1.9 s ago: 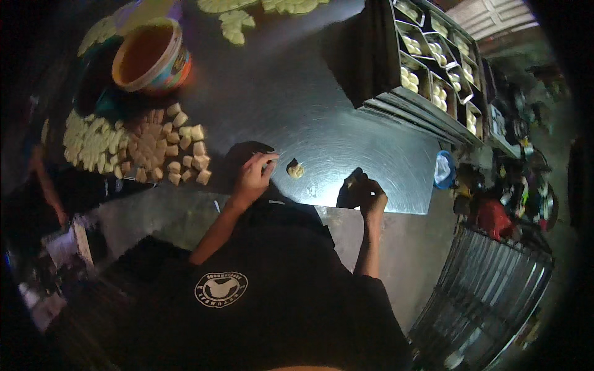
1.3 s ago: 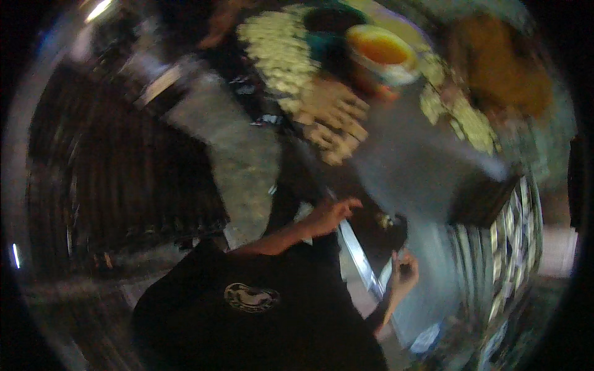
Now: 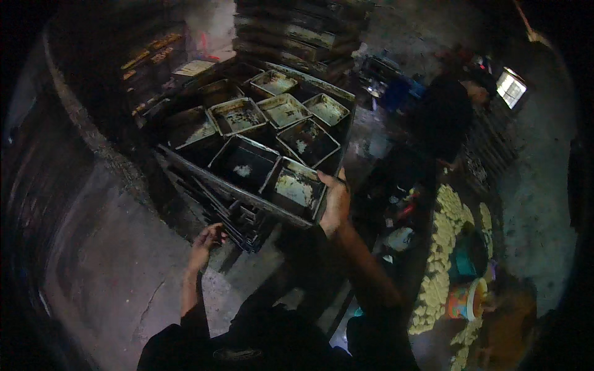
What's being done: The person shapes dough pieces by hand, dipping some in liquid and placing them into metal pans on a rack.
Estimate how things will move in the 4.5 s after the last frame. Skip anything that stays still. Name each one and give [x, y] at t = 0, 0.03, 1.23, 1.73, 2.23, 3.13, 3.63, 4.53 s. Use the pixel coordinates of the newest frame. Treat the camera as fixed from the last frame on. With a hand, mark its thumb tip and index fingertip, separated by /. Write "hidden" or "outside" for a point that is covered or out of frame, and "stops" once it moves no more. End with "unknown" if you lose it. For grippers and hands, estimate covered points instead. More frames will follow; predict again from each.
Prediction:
large metal tray of empty baking pans: [265, 139] [262, 138] [322, 146] [322, 150] [324, 138] stops
pale dough piece: [404, 354] [404, 354] [404, 354] [404, 354] [404, 354] [215, 93] [226, 94] [247, 97]
left hand: [213, 230]/[221, 226] [210, 222]/[219, 220] [308, 101]/[320, 104] [321, 100]/[332, 103] [259, 92]/[264, 94] [215, 95]/[211, 96] [213, 94]/[209, 95] [243, 98]/[249, 98]
right hand: [320, 176]/[326, 159] [320, 178]/[325, 162] [282, 237]/[321, 252] [288, 249]/[306, 269] [219, 111]/[225, 108] [211, 93]/[217, 91] [209, 90]/[216, 87] [220, 128]/[225, 126]

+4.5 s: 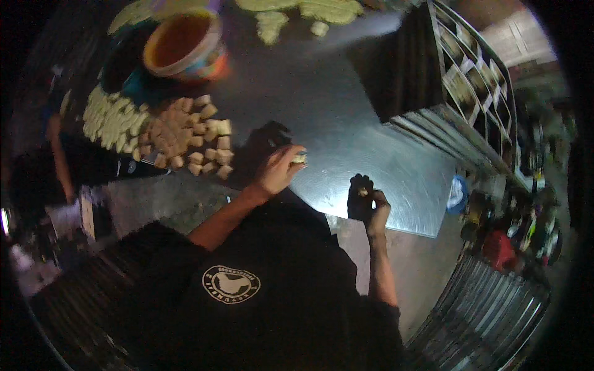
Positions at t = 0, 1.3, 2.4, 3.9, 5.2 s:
pale dough piece: [299, 158] [325, 130] [144, 144] [113, 109] [289, 180]
left hand: [303, 165]/[304, 154] [315, 142]/[314, 131] [143, 143]/[154, 121] [106, 120]/[122, 105] [284, 157]/[286, 146]
right hand: [364, 198]/[364, 191] [330, 130]/[328, 115] [151, 137]/[164, 97] [116, 97]/[115, 85] [300, 173]/[298, 170]

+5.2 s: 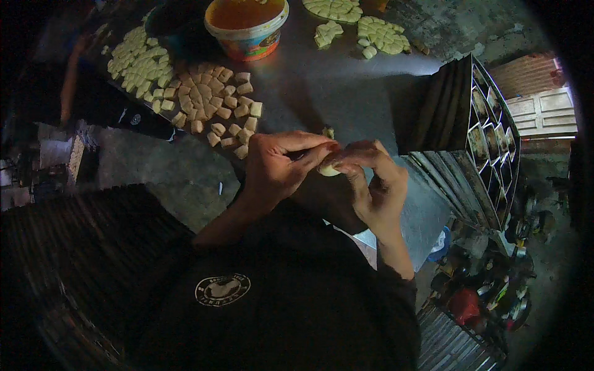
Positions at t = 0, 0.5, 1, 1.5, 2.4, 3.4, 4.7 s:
pale dough piece: [329, 168] [282, 130] [293, 151] [294, 139] hidden hidden [287, 139]
pale dough piece: [329, 133] [329, 133] [329, 133] hidden hidden [214, 81] [256, 34]
left hand: [326, 147]/[329, 139] [283, 118]/[297, 117] [289, 142]/[294, 138] [288, 136]/[290, 130] [319, 182]/[332, 142] [207, 65]/[226, 58] [203, 80]/[209, 71]
right hand: [339, 165]/[340, 161] [276, 154]/[298, 103] [291, 152]/[304, 149] [327, 141]/[332, 131] [303, 137]/[322, 93] [211, 66]/[227, 50] [255, 2]/[254, 16]

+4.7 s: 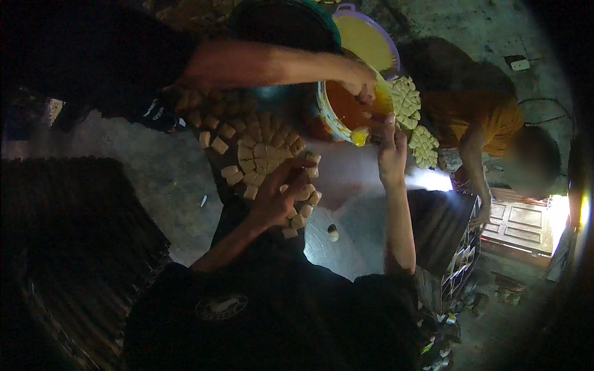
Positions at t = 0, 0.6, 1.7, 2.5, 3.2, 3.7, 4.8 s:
pale dough piece: [360, 136] [364, 210] [383, 293] [389, 311] [377, 258] [352, 234] [333, 234]
left hand: [306, 176]/[313, 166] [329, 202]/[349, 199] [380, 287]/[383, 276] [387, 292]/[392, 287] [375, 235]/[378, 239] [363, 226]/[362, 224] [291, 182]/[301, 172]
right hand: [387, 117]/[370, 120] [385, 199]/[383, 171] [379, 291]/[386, 289] [389, 307]/[394, 307] [364, 267]/[393, 247] [357, 233]/[359, 224] [384, 251]/[391, 247]

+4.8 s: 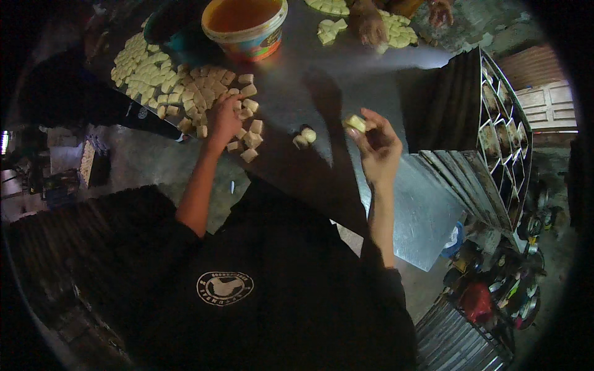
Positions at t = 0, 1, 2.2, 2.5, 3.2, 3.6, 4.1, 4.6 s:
pale dough piece: [355, 123] [146, 43] [225, 67] [331, 104] [354, 204] [304, 170] [270, 172] [316, 155]
left hand: [239, 111]/[241, 98] [160, 91]/[152, 85] [200, 63]/[229, 59] [321, 122]/[331, 99] [353, 170]/[359, 162] [314, 164]/[327, 147] [273, 170]/[283, 166] [257, 157]/[260, 149]
right hand: [351, 129]/[357, 121] [156, 41]/[145, 33] [263, 55]/[256, 52] [332, 137]/[345, 102] [361, 203]/[360, 199] [306, 184]/[327, 157] [260, 181]/[285, 168] [322, 159]/[327, 158]

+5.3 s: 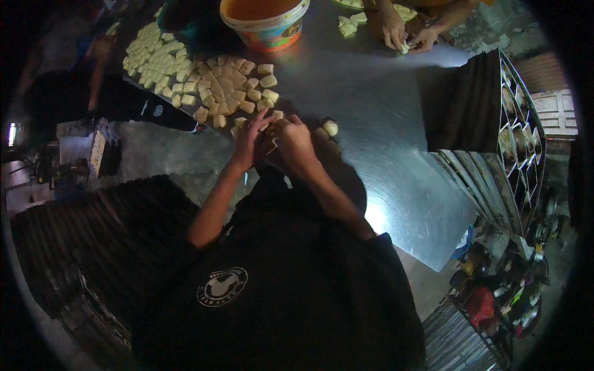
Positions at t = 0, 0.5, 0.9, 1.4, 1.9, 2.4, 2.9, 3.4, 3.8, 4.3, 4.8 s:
pale dough piece: [273, 139] [320, 158] [367, 168] [294, 43] [178, 23] outside outside [243, 31] [350, 92] [391, 221] [362, 229]
left hand: [270, 136]/[271, 110] [309, 153]/[317, 145] [323, 119]/[326, 103] [260, 53]/[269, 38] [180, 28]/[190, 2] [229, 39]/[229, 31] [194, 37]/[199, 29] [211, 33]/[239, 27] [345, 118]/[354, 75] [393, 192]/[406, 181] [362, 202]/[374, 193]
right hand: [275, 138]/[277, 126] [331, 147]/[326, 142] [380, 174]/[371, 162] [290, 49]/[298, 36] [198, 18]/outside outside outside [260, 21]/[262, 11] [352, 118]/[361, 101] [403, 228]/[406, 228] [349, 246]/[373, 224]

